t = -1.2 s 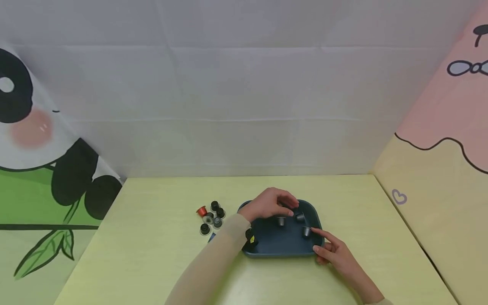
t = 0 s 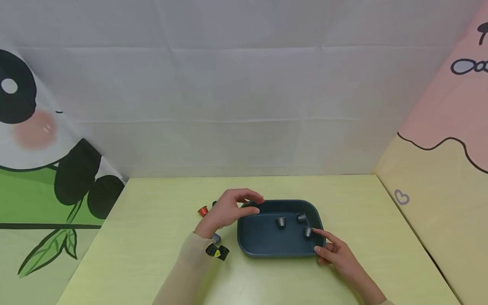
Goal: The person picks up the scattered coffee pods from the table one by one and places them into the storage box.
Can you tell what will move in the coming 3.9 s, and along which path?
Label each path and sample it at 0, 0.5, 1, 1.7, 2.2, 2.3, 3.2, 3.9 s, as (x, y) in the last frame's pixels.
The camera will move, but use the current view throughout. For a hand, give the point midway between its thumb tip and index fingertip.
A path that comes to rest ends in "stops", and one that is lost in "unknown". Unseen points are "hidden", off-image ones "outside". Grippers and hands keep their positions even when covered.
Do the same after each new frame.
black coffee pod: (206, 229) (206, 229) (206, 229) (207, 230) (207, 229) (207, 230) (212, 218) (227, 206)
left hand: (255, 206) (236, 209) (213, 216) (203, 227) (202, 228) (202, 228) (207, 217) (223, 207)

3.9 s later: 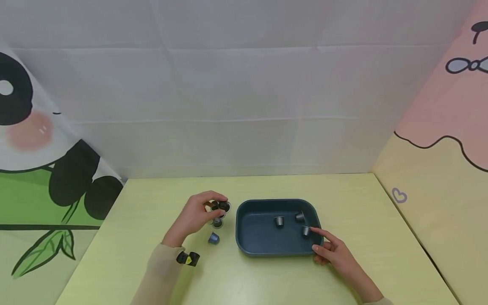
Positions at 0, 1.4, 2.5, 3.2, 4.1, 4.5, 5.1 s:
black coffee pod: (224, 206) (266, 193) (288, 204) (292, 209) (293, 219) (293, 221) (294, 223)
left hand: (220, 206) (260, 193) (282, 201) (285, 208) (287, 219) (287, 220) (290, 214)

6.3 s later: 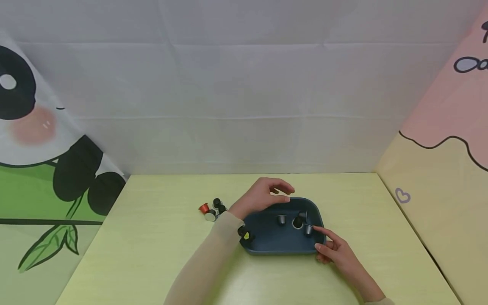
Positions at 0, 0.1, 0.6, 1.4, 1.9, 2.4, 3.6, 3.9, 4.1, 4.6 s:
left hand: (285, 195) (282, 194) (261, 192) (224, 205) (213, 222) (213, 234) (211, 236) (211, 236) (210, 234) (210, 230)

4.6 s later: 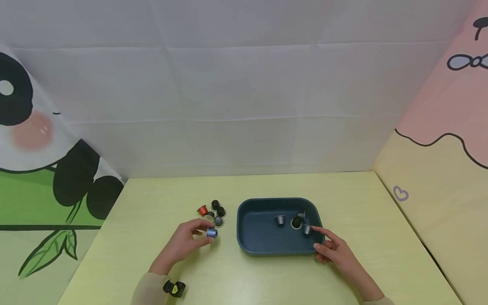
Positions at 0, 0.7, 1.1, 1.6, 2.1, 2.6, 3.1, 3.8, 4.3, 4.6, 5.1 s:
blue coffee pod: (212, 232) (220, 227) (227, 222) (239, 215) (253, 210) (268, 205) (275, 200) (285, 201) (290, 207) (293, 219) (295, 227)
left hand: (208, 232) (216, 226) (223, 222) (235, 215) (249, 211) (263, 205) (270, 201) (280, 202) (286, 208) (288, 219) (290, 229)

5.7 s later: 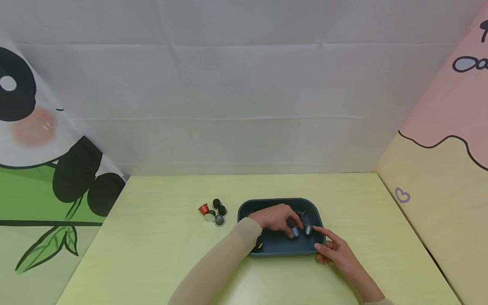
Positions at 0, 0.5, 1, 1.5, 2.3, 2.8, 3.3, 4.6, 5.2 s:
left hand: (290, 232) (291, 233) (294, 230) (294, 216) (275, 202) (252, 200) (230, 206) (218, 218) (219, 228)

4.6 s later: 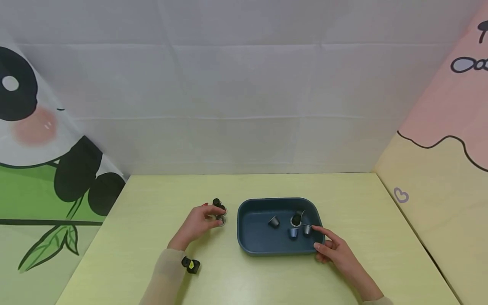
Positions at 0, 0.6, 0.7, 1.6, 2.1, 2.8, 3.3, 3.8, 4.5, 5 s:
silver-gray coffee pod: (220, 220) (222, 228) (222, 227) (222, 225) (223, 221) (226, 216) (232, 213) (240, 210) (258, 206) (271, 201)
left hand: (217, 218) (218, 227) (218, 228) (217, 225) (218, 220) (223, 216) (228, 214) (237, 210) (254, 205) (268, 201)

